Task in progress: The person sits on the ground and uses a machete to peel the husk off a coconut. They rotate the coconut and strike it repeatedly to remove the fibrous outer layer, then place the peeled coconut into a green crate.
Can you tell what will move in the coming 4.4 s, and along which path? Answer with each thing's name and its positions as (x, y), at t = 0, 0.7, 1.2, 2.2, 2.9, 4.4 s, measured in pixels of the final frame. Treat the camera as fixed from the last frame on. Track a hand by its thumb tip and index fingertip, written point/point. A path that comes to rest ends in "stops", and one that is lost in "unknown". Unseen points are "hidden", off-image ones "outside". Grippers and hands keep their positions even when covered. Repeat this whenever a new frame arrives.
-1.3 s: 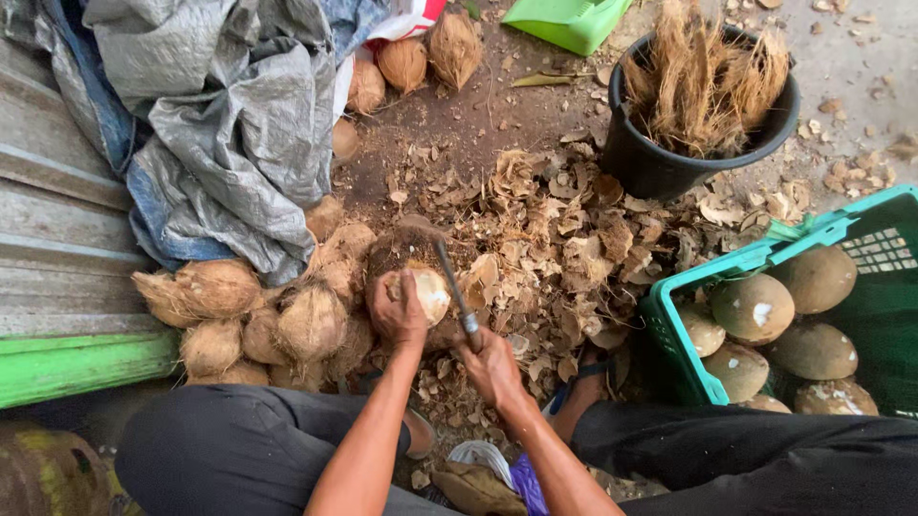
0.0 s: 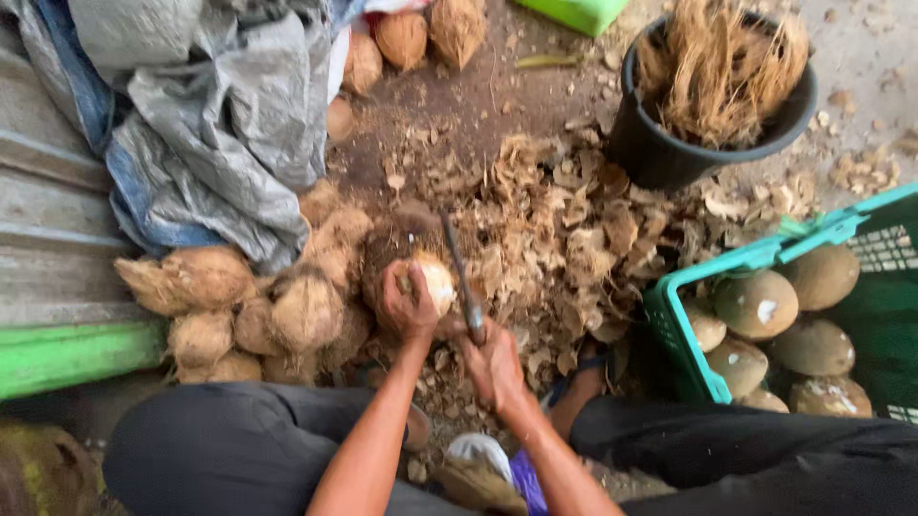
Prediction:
machete: (460, 278) (466, 284) (460, 291) (475, 282) (509, 251) (460, 272)
left hand: (416, 267)/(407, 266) (419, 267)/(406, 259) (419, 269)/(407, 257) (404, 254)/(412, 259) (408, 249)/(411, 255) (417, 260)/(416, 261)
right hand: (462, 334)/(469, 345) (470, 341)/(486, 352) (457, 338)/(461, 348) (472, 328)/(487, 333) (476, 320)/(485, 340) (469, 328)/(478, 334)

